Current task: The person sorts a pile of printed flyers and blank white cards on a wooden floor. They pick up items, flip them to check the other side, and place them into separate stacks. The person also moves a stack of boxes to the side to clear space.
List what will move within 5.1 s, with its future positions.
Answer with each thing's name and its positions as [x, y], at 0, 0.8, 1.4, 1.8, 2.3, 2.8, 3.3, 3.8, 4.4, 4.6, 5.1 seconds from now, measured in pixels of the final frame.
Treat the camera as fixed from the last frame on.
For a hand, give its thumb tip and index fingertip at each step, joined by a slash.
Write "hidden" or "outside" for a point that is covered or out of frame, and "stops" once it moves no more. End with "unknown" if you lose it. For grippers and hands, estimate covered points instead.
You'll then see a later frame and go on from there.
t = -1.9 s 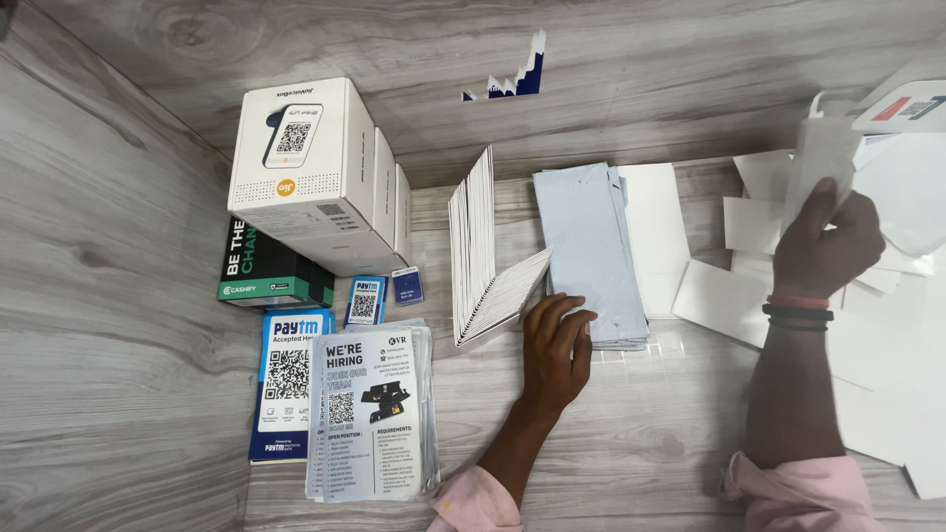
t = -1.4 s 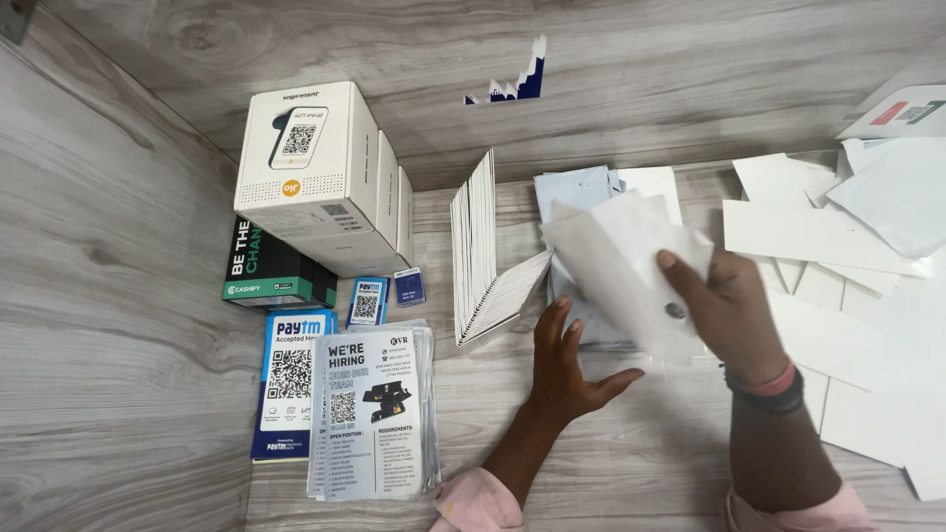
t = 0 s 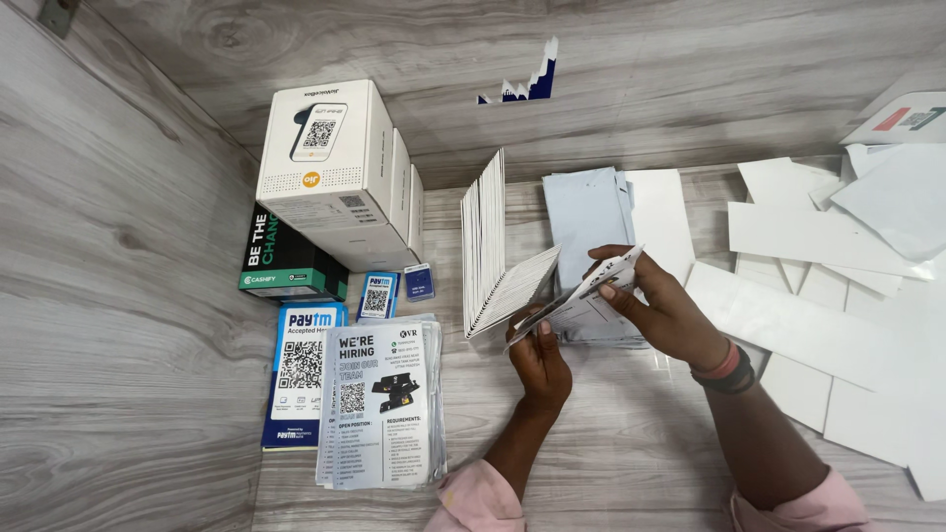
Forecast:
bunch of printed hiring flyers: [579, 293] [619, 329] [615, 296] [599, 288] [589, 322] [401, 390] [375, 413] [377, 411] [371, 417] stops
left hand: [544, 319]/[545, 305] [594, 336]/[548, 300] [566, 323]/[555, 298] [560, 322]/[548, 295] [531, 338]/[533, 312] [374, 412]/[383, 404] [341, 436]/[326, 430] [408, 409]/[351, 389] [425, 419]/[377, 392] [432, 422]/[376, 392] [442, 407]/[390, 374]
right hand: [600, 293]/[591, 256] [613, 313]/[630, 263] [624, 296]/[626, 269] [630, 299]/[623, 290] [624, 332]/[615, 315] [605, 352]/[588, 335] [596, 347]/[584, 336] [594, 347]/[584, 328] [590, 345]/[582, 330] stops

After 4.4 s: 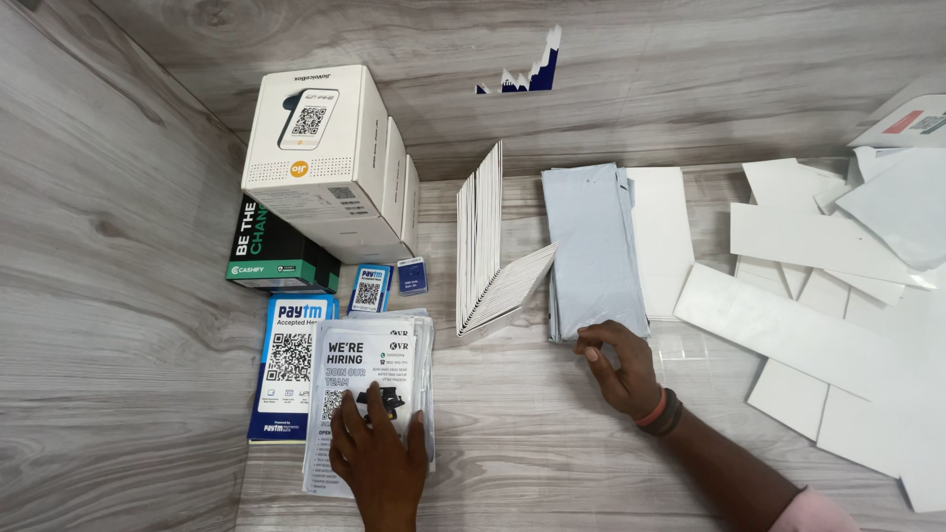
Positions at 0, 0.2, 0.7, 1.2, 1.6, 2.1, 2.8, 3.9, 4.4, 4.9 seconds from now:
long blank white card: [826, 242] [826, 242] [826, 242] [826, 242] [826, 242] [831, 251] [841, 255] [718, 292] [618, 283] [626, 279]
left hand: [419, 417]/[370, 387] [426, 420]/[370, 387] [436, 405]/[384, 371] [578, 393]/[583, 377] [626, 379]/[641, 371] [627, 351]/[642, 348] [620, 338]/[620, 323] [640, 368]/[632, 331] [609, 346]/[596, 331] [612, 345]/[599, 327]
right hand: [589, 347]/[582, 332] [586, 347]/[579, 334] [583, 346]/[580, 334] [622, 317]/[623, 304] [702, 255]/[722, 227] [731, 271]/[788, 230] [776, 264]/[796, 246] [736, 292]/[729, 276] [753, 253]/[770, 239] [793, 271]/[860, 255]

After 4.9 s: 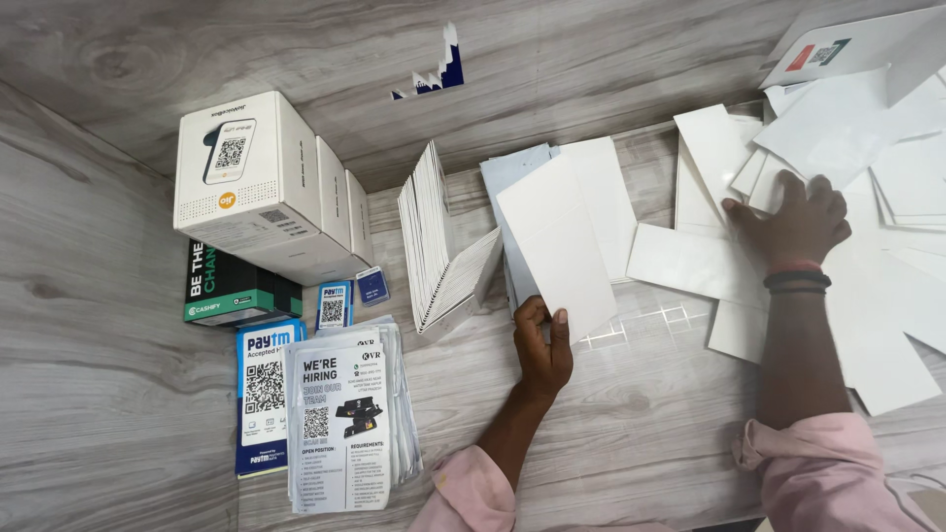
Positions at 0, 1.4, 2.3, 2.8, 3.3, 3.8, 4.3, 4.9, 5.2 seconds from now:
long blank white card: [559, 248] [551, 250] [625, 267] [608, 265] [620, 274] [620, 279] [607, 270] [613, 271] [606, 264]
long blank white card: [806, 214] [717, 251] [648, 279] [617, 271] [625, 278] [622, 281] [610, 272] [615, 273] [607, 266]
long blank white card: [721, 269] [721, 269] [721, 269] [721, 269] [721, 269] [721, 269] [726, 263] [735, 272] [793, 247]
left hand: [562, 314]/[549, 300] [554, 312]/[543, 301] [592, 324]/[584, 305] [576, 312]/[564, 303] [579, 315]/[568, 307] [577, 320]/[570, 313] [583, 319]/[572, 316] [588, 320]/[580, 315] [590, 321]/[581, 315]
right hand: [727, 209]/[784, 181] [808, 227]/[818, 221] [691, 216]/[698, 216] [646, 232]/[694, 186] [617, 316]/[617, 284] [631, 316]/[615, 289] [668, 291]/[721, 234] [684, 283]/[754, 237] [722, 272]/[830, 243]

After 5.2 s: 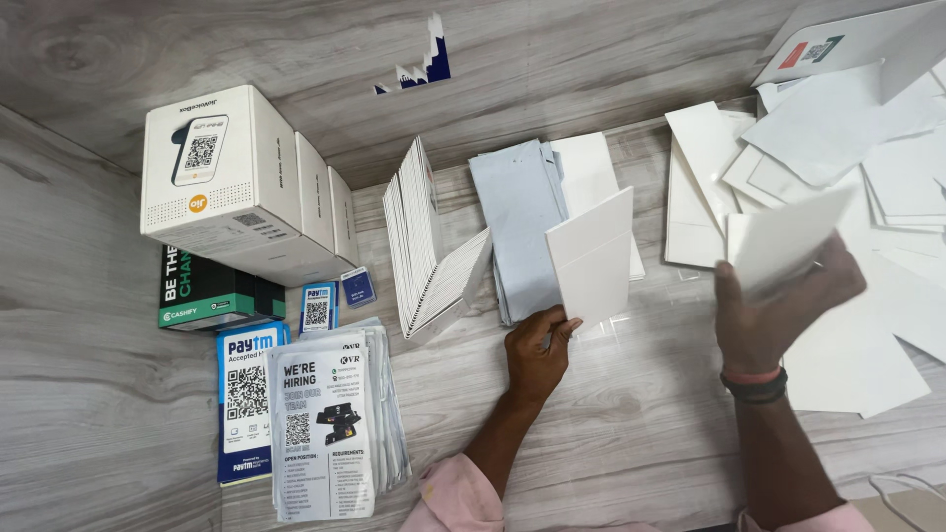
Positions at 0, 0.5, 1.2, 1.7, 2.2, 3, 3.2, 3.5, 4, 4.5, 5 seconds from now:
long blank white card: [594, 262] [663, 305] [669, 305] [634, 274] [635, 203] hidden hidden hidden hidden hidden hidden
long blank white card: [596, 263] [664, 307] [669, 307] [636, 274] [635, 203] hidden hidden hidden hidden hidden hidden
long blank white card: [783, 244] [682, 315] [676, 310] [643, 277] [636, 206] [585, 199] stops
left hand: [579, 319]/[570, 313] [596, 343]/[599, 336] [602, 338]/[602, 333] [595, 333]/[592, 327] [595, 327]/[593, 315] stops
right hand: [711, 268]/[818, 237] [605, 339]/[700, 285] [591, 330]/[682, 281] [588, 324]/[660, 261] [611, 245]/[665, 217] [566, 223]/[626, 194] [568, 222]/[628, 194] [572, 218]/[626, 202] [571, 217]/[627, 198] [678, 210]/[736, 169] [697, 196]/[736, 175]

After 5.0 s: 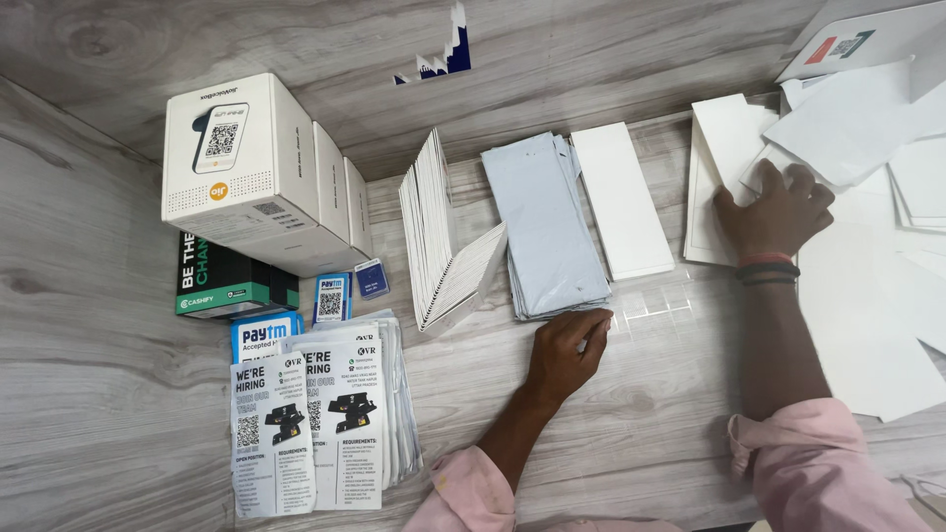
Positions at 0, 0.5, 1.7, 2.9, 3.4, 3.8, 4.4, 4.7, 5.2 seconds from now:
bunch of blank white cards: [798, 177] [778, 157] [725, 237] [611, 236] [618, 276] [617, 289] [621, 286] [617, 275] [606, 267]
left hand: [607, 324]/[609, 315] [604, 321]/[606, 312] [580, 327]/[559, 291] [564, 318]/[570, 313] [581, 321]/[576, 302] [578, 317]/[575, 295] [584, 317]/[578, 305] [587, 316]/[579, 299] [585, 314]/[574, 290]
right hand: [720, 195]/[762, 174] [746, 187]/[746, 174] [821, 251]/[820, 229] [635, 256]/[668, 211] [632, 298]/[647, 269] [630, 313]/[636, 285] [634, 312]/[634, 298] [632, 308]/[631, 288] [631, 308]/[635, 285]

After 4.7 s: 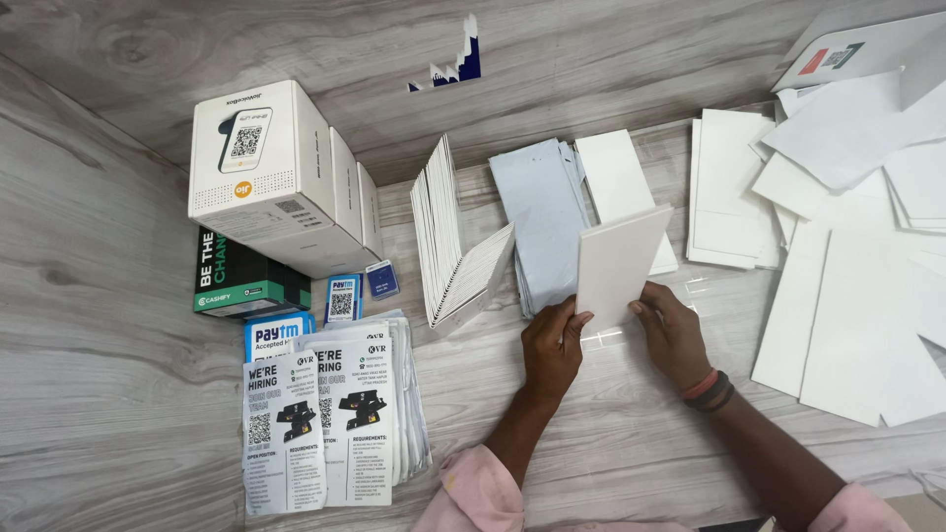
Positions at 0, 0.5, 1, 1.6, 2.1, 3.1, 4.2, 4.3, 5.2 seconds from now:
bunch of blank white cards: [619, 270] [609, 263] [590, 252] [676, 174] [622, 200] stops
bunch of long white cards: [735, 188] [735, 188] [735, 188] [735, 188] [735, 188] [735, 188] [758, 152] [767, 167] [749, 137]
left hand: [591, 313]/[583, 296] [589, 311]/[578, 287] [591, 313]/[582, 288] [598, 315]/[595, 287] [601, 316]/[605, 302] [598, 319]/[608, 314] [597, 320]/[607, 315] [598, 320]/[608, 315] [581, 312]/[576, 287]
right hand: [635, 306]/[634, 286] [634, 306]/[637, 283] [586, 342]/[637, 278] [630, 273]/[681, 224] [613, 265]/[644, 227] [644, 240]/[670, 215] [760, 218]/[760, 210] [776, 217]/[772, 217] [689, 235]/[688, 215]

